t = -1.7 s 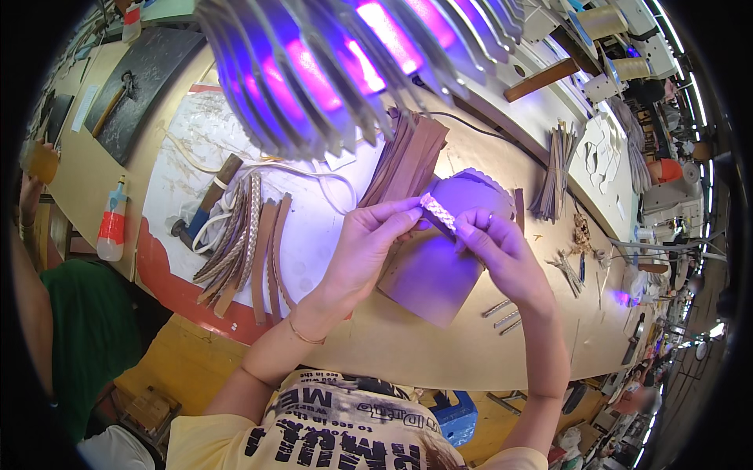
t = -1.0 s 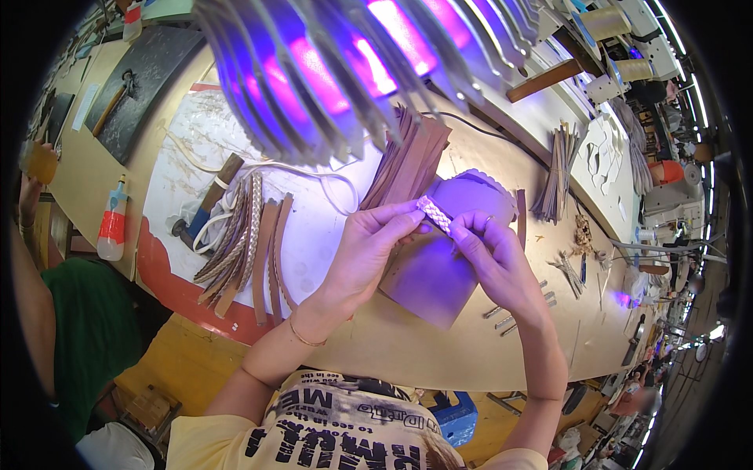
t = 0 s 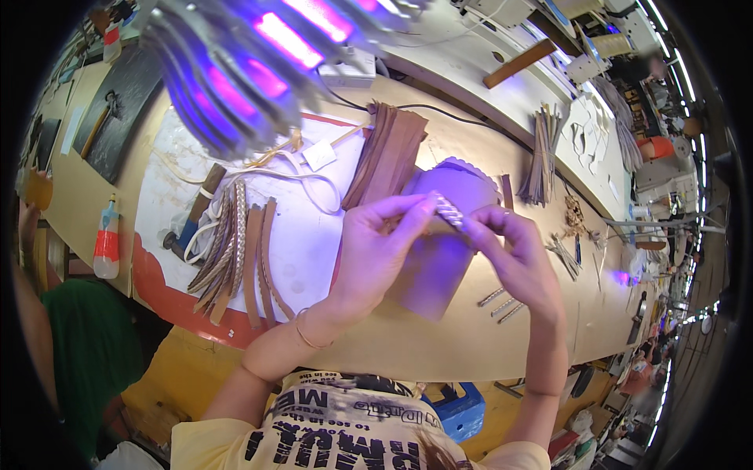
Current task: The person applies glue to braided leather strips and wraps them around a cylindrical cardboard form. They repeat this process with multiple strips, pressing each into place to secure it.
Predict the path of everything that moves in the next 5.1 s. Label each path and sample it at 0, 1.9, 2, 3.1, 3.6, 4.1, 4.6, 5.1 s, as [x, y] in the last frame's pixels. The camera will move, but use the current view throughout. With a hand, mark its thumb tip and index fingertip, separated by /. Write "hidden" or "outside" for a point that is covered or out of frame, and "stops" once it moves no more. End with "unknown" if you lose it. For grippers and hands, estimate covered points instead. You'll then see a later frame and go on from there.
metallic braided leather strip: [455, 217] [496, 253] [489, 250] [450, 224] [440, 226] stops
brown leather backing strip: [448, 224] [465, 257] [459, 251] [442, 230] [434, 233] stops
left hand: [429, 205]/[435, 203] [451, 263]/[452, 249] [444, 256]/[444, 244] [417, 221]/[423, 216] [414, 218]/[421, 223] [413, 217]/[419, 224] [415, 204]/[420, 219] [406, 193]/[416, 214]
right hand: [468, 226]/[464, 231] [511, 257]/[502, 263] [503, 253]/[494, 259] [460, 224]/[461, 237] [450, 224]/[457, 234] stops

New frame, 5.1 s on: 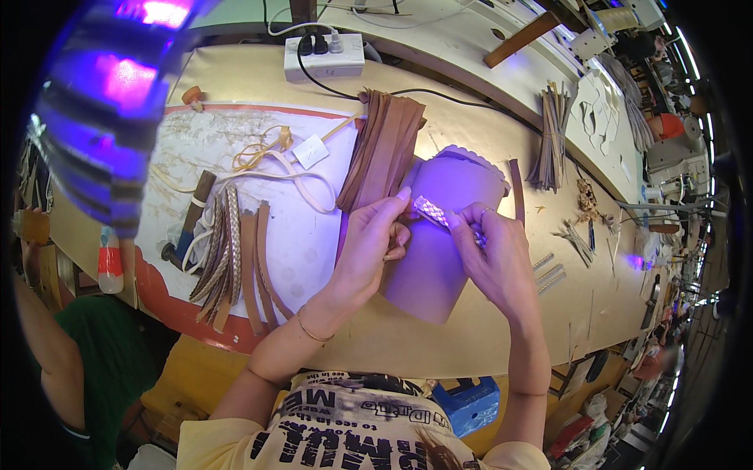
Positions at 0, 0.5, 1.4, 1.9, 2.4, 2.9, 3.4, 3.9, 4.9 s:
metallic braided leather strip: [442, 219] [440, 218] [447, 225] [447, 224] [448, 224] [470, 233] [461, 235] [449, 230] [453, 233]
brown leather backing strip: [437, 224] [435, 225] [443, 231] [443, 231] [444, 231] [465, 239] [457, 239] [445, 235] [449, 238]
left hand: [404, 187]/[416, 210] [418, 199]/[417, 223] [417, 206]/[420, 228] [417, 208]/[419, 228] [414, 226]/[413, 207] [425, 251]/[430, 212] [415, 245]/[418, 206] [406, 240]/[405, 204] [453, 306]/[472, 248]
right hand: [453, 217]/[463, 227] [454, 220]/[463, 230] [467, 227]/[477, 235] [466, 224]/[475, 235] [464, 225]/[475, 236] [491, 244]/[498, 252] [485, 251]/[482, 257] [471, 243]/[465, 253] [464, 238]/[455, 249]

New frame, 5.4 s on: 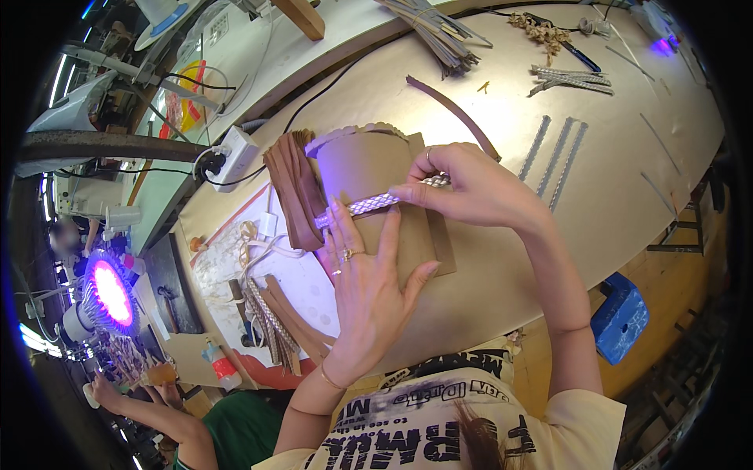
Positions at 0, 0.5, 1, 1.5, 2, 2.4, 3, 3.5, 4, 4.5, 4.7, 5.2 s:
right hand: [400, 195]/[419, 193] [410, 195]/[421, 198] [407, 199]/[416, 204] [425, 196]/[430, 202] [421, 199]/[427, 201] [423, 198]/[431, 202] [441, 221]/[439, 198] [452, 157]/[429, 153] [373, 268]/[378, 189] [389, 224]/[408, 164] [389, 215]/[413, 159] [396, 220]/[434, 149]

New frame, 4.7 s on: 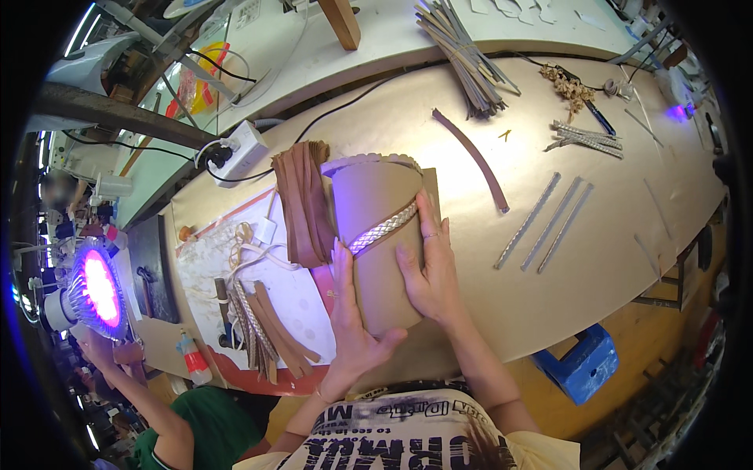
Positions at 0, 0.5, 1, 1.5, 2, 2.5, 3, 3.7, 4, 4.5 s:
metallic braided leather strip: [380, 230] [386, 224] [368, 235] [388, 227] [377, 247] [368, 248] [366, 239] [379, 252] [386, 253] [386, 254]
brown leather backing strip: [382, 236] [387, 231] [371, 242] [391, 234] [377, 252] [369, 253] [366, 245] [382, 259] [388, 259] [389, 260]
left hand: [415, 331]/[338, 249] [418, 310]/[329, 248] [429, 327]/[341, 243] [402, 317]/[329, 240] [373, 296]/[329, 228] [372, 300]/[352, 228] [374, 264]/[339, 214] [395, 300]/[335, 245] [402, 299]/[349, 240] [400, 300]/[356, 235]
right hand: [395, 247]/[425, 194] [405, 256]/[453, 193] [404, 283]/[395, 219] [427, 238]/[448, 192] [420, 284]/[442, 238] [348, 311]/[377, 237] [378, 288]/[395, 232] [426, 245]/[405, 221] [424, 283]/[423, 229] [444, 265]/[453, 227]

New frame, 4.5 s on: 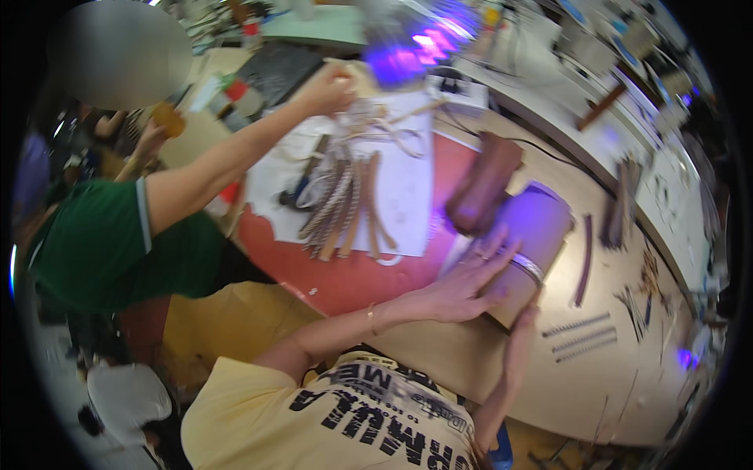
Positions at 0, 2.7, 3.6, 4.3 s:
metallic braided leather strip: [526, 264] hidden hidden [517, 252]
brown leather backing strip: [524, 269] hidden hidden [514, 257]
right hand: [530, 304]/[541, 287] [585, 302]/[597, 292] [584, 333]/[604, 306] [552, 287]/[569, 263]

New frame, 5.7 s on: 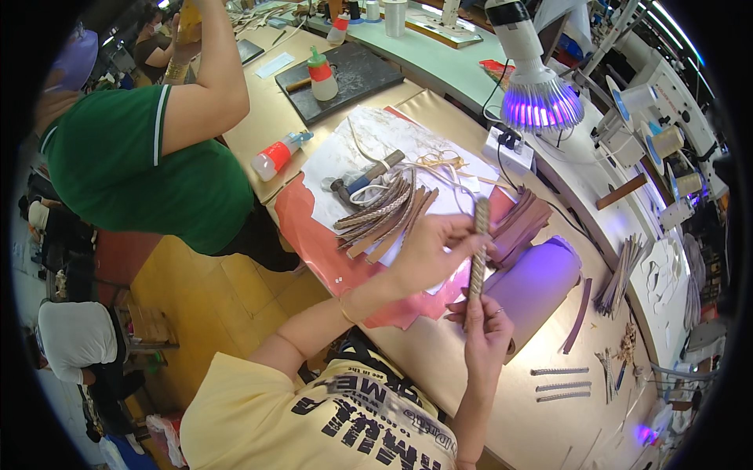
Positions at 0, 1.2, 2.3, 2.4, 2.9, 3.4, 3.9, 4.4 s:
metallic braided leather strip: [479, 253] [467, 234] [414, 251] [413, 251] [444, 255] [480, 259] stops
brown leather backing strip: [482, 253] [471, 234] hidden hidden hidden hidden hidden hidden
metallic braided leather strip: [560, 371] [560, 371] [560, 371] [560, 371] [560, 371] [568, 371] [572, 366] [565, 308]
left hand: [483, 240]/[488, 233] [465, 245]/[467, 217] [427, 237]/[433, 200] [420, 234]/[430, 199] [458, 252]/[467, 236] [465, 290]/[474, 277] [467, 285]/[474, 272] [518, 283]/[522, 283]
right hand: [471, 296]/[457, 292] [453, 281]/[440, 283] [425, 354]/[428, 333] [439, 365]/[441, 342] [559, 396]/[559, 397] [538, 377]/[543, 367] [547, 373]/[549, 368] [525, 339]/[539, 334]

